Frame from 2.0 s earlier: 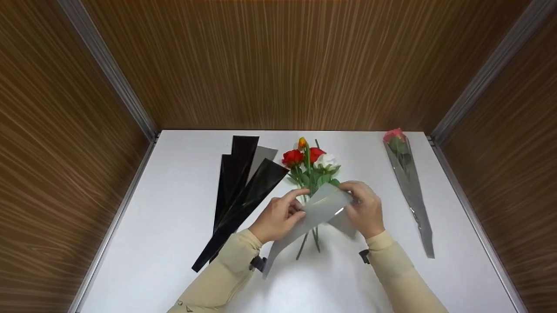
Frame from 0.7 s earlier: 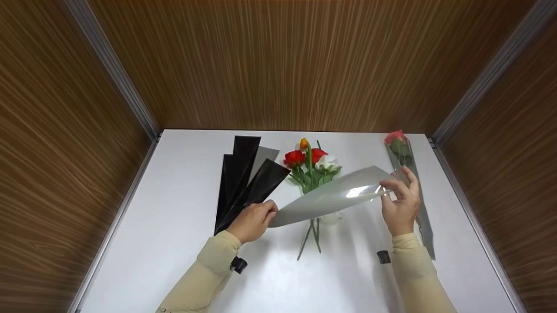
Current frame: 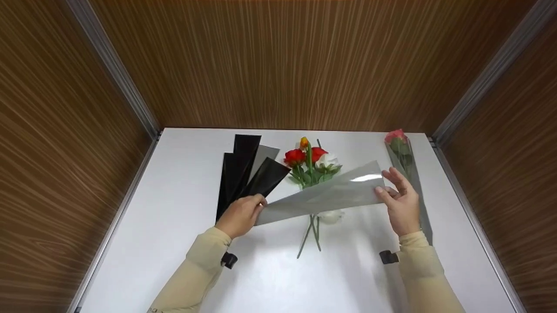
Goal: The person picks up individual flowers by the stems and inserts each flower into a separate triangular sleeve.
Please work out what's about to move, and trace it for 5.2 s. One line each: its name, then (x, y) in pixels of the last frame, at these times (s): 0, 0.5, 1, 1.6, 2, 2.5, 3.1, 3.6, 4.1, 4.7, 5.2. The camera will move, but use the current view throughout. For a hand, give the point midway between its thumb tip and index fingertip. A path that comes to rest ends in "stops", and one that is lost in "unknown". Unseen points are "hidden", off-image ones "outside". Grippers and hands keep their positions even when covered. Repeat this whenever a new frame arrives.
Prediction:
left hand: (270, 204) (263, 202) (264, 201) (264, 202) (265, 203) (269, 203) (266, 201) (267, 204) (273, 199) (267, 199) (262, 196)
right hand: (386, 177) (380, 187) (379, 188) (381, 189) (384, 188) (387, 186) (379, 190) (377, 195) (378, 193) (377, 194) (377, 184)

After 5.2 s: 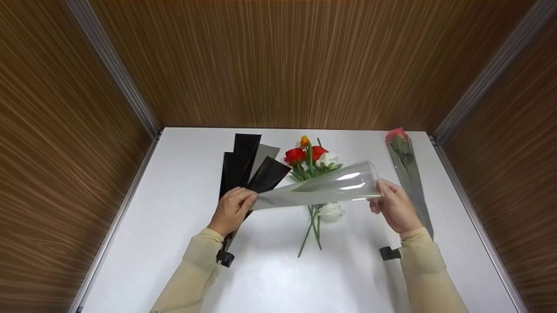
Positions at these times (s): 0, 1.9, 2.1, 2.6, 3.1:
gray translucent flower sleeve: (312, 191) (291, 176) (290, 177) (289, 176) hidden
left hand: (262, 195) (246, 187) stops

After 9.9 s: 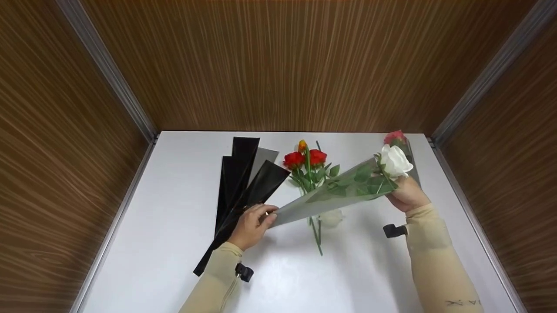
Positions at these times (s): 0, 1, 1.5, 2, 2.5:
white rose with leafy stem: (344, 186) (337, 183) (334, 186) (330, 179) hidden
left hand: (282, 210) (287, 218) stops
right hand: (376, 170) (389, 153) (382, 156) (379, 160) unknown

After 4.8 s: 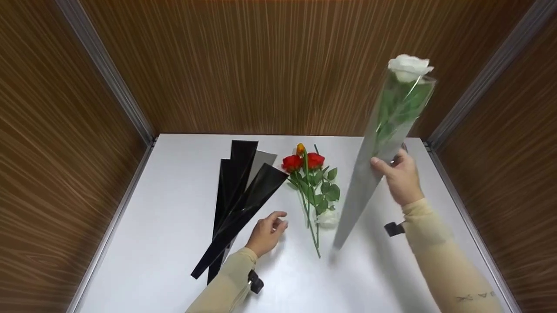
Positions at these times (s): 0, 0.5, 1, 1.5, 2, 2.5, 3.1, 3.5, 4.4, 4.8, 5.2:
gray translucent flower sleeve: (377, 155) (391, 171) (388, 186) (385, 185) (388, 182) (388, 181) (388, 182) (388, 186) (391, 195) stops
white rose with leafy stem: (384, 136) (385, 157) (380, 175) (378, 176) (381, 175) (382, 176) (381, 176) (382, 176) (383, 181) stops
left hand: (293, 216) (287, 222) (289, 226) (289, 226) (289, 226) (289, 227) (289, 227) (280, 220) (230, 217) (228, 222) (227, 221)
right hand: (379, 151) (396, 158) (392, 174) (391, 177) (393, 178) (387, 186) (387, 184) (391, 180) (382, 190) (378, 195) (379, 196)

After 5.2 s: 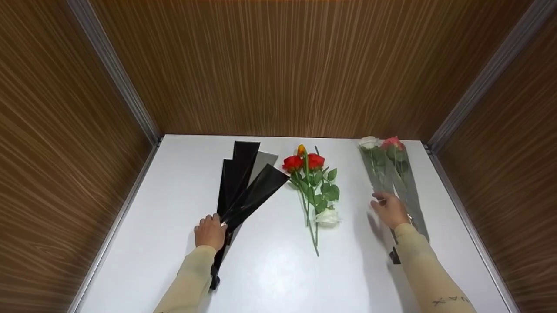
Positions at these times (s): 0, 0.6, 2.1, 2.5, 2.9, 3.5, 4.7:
black triangular flower sleeve: (245, 207) (243, 203) (258, 205) (283, 209) (283, 207) (293, 209) (301, 217)
left hand: (228, 218) (227, 218) (294, 201) (290, 202) (278, 193) (264, 200) (262, 213)
right hand: (377, 196) (378, 197) (298, 209) (302, 217) (319, 214) (357, 210) (361, 210)

